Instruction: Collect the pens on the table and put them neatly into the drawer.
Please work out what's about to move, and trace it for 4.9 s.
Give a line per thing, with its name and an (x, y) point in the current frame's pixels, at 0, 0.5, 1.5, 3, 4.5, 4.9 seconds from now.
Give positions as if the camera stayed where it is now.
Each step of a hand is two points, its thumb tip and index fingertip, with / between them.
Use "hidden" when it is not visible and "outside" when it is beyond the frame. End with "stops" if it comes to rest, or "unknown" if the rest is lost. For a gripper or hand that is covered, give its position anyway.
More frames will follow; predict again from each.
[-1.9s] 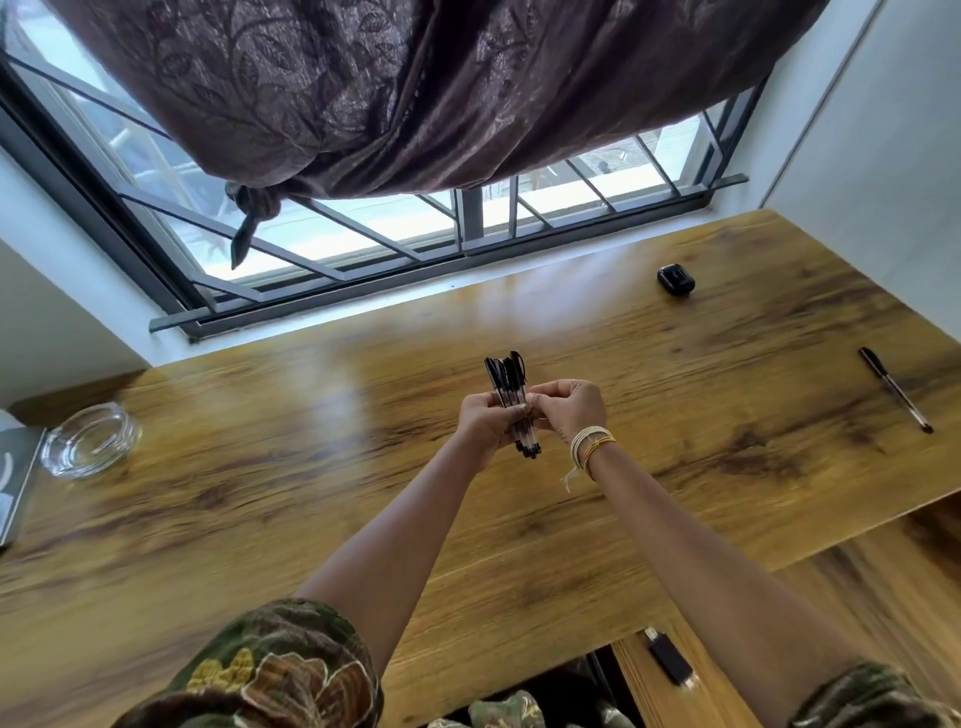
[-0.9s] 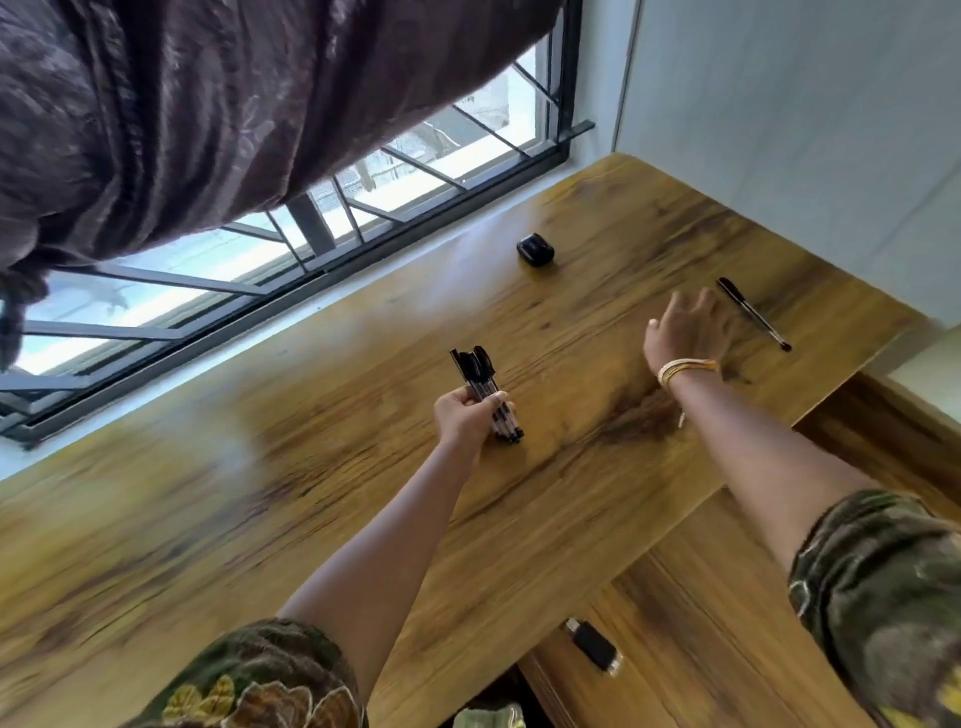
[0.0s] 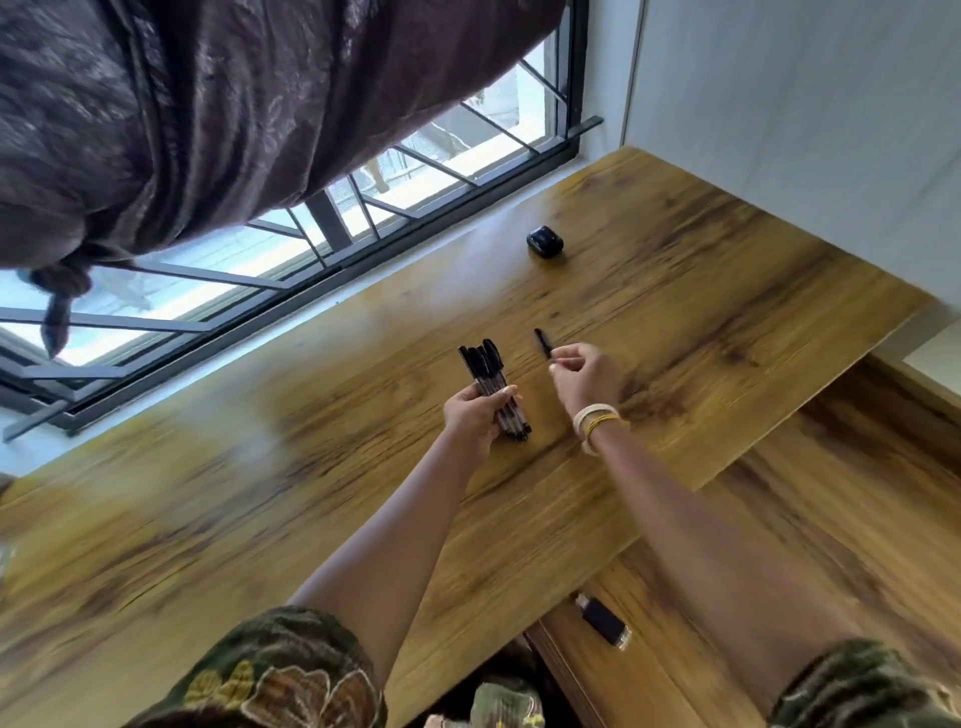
bunch of black pens: (495, 390) (454, 456) (367, 464) outside outside outside
single black pen: (553, 360) (473, 451) hidden hidden hidden hidden
left hand: (513, 396)/(506, 390) (474, 456)/(472, 441) (400, 481)/(392, 473) outside outside outside
right hand: (548, 370)/(547, 361) (469, 445)/(474, 435) (386, 478)/(388, 461) (436, 727)/(437, 709) outside/(674, 694) outside/(704, 698)

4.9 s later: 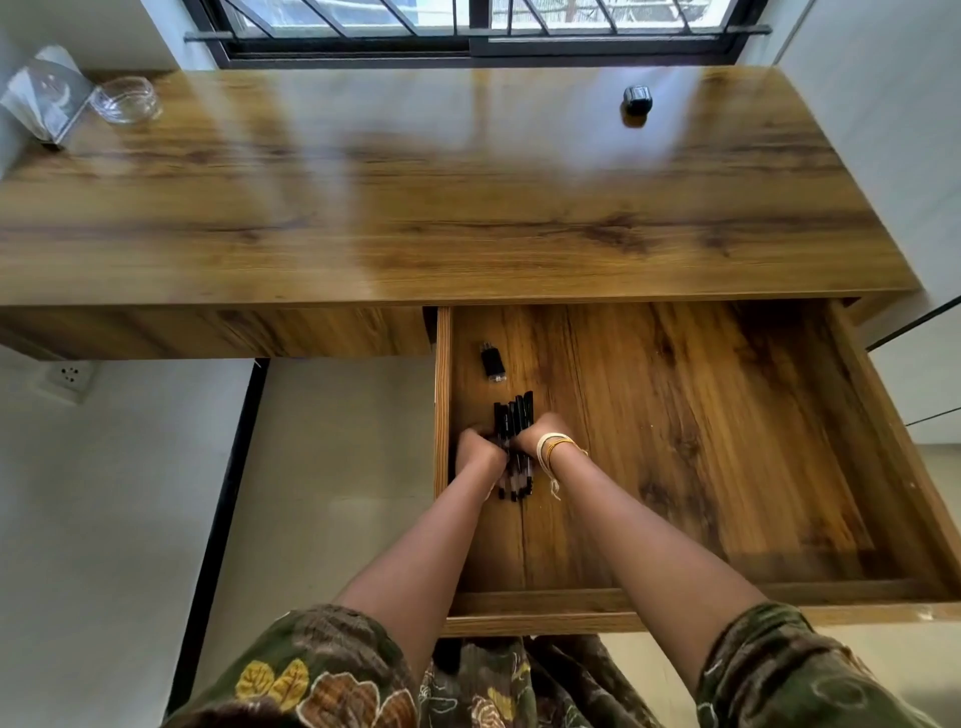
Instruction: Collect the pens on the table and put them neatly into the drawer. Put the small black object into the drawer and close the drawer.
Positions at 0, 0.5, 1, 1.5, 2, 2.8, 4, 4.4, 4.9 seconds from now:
left hand: (494, 449)/(489, 434) (490, 451)/(485, 436) (495, 451)/(490, 433) (490, 455)/(486, 432) (495, 464)/(489, 428) (399, 339)/(404, 314) (455, 144)/(445, 126) (482, 131)/(474, 112) (481, 130)/(474, 112)
right hand: (506, 442)/(524, 437) (530, 443)/(545, 441) (529, 457)/(540, 459) (534, 462)/(546, 459) (517, 464)/(538, 456) (464, 316)/(468, 328) (517, 126)/(540, 133) (569, 127)/(594, 110) (592, 101)/(606, 102)

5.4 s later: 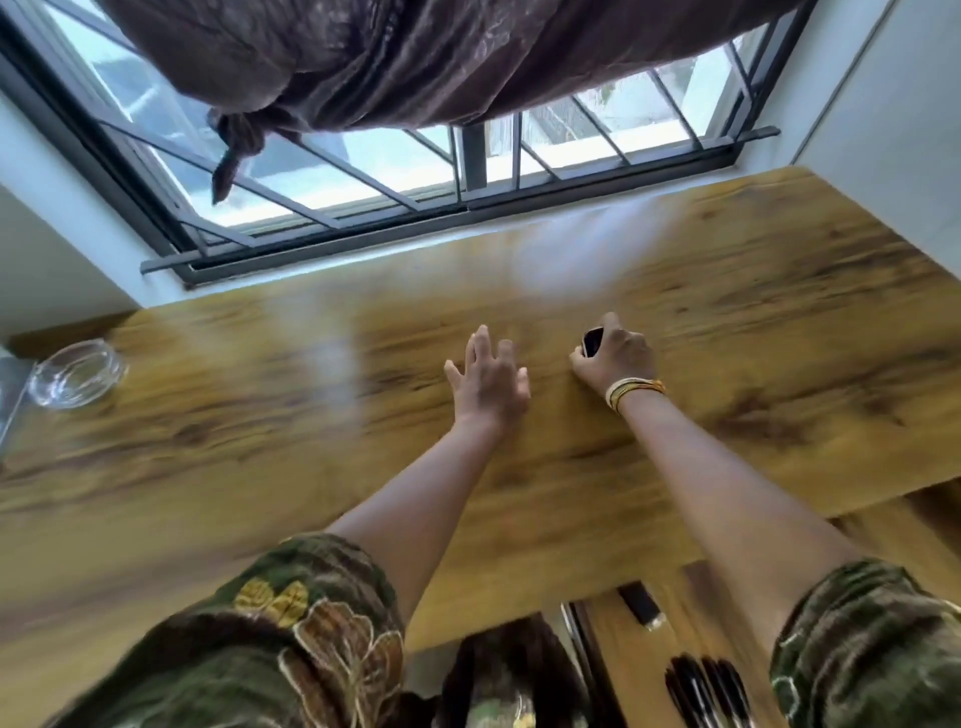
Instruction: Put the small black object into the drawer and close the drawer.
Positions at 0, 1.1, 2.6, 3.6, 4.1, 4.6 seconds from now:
small black earbud case: (596, 342) outside outside outside stops
wooden drawer: (766, 645) (766, 645) (766, 645) (766, 645) (766, 645) (863, 607)
left hand: (524, 372)/(511, 351) outside/(628, 709) outside outside outside outside
right hand: (578, 350)/(599, 335) outside/(764, 719) outside outside outside outside

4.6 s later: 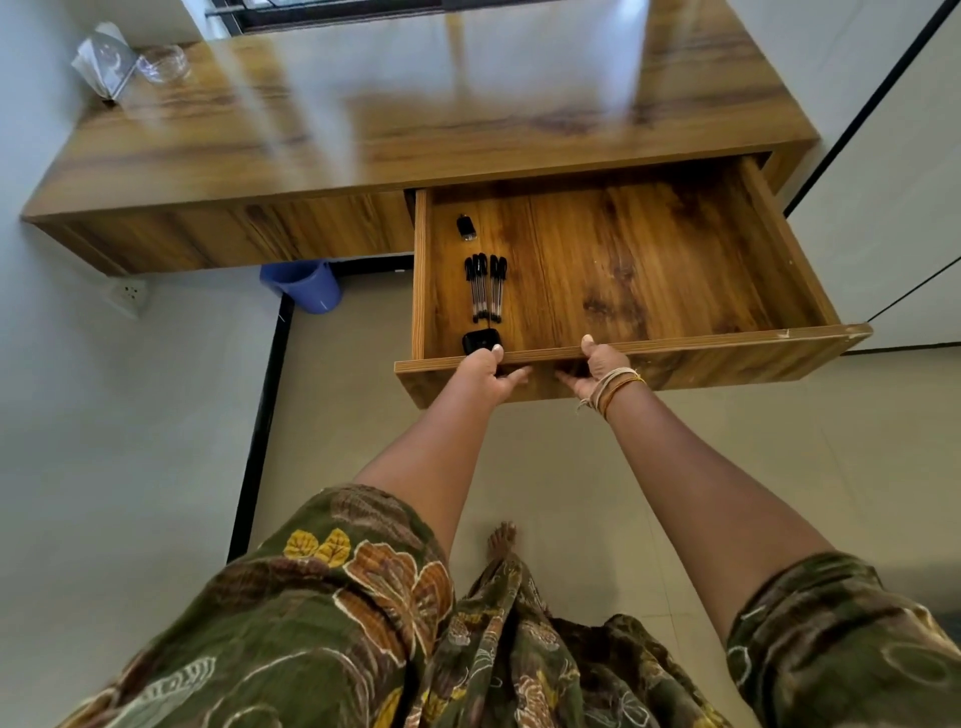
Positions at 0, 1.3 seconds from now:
wooden drawer: (613, 270) (596, 215)
left hand: (510, 353)/(493, 365) (486, 158)/(479, 192)
right hand: (579, 340)/(583, 346) (545, 147)/(565, 172)

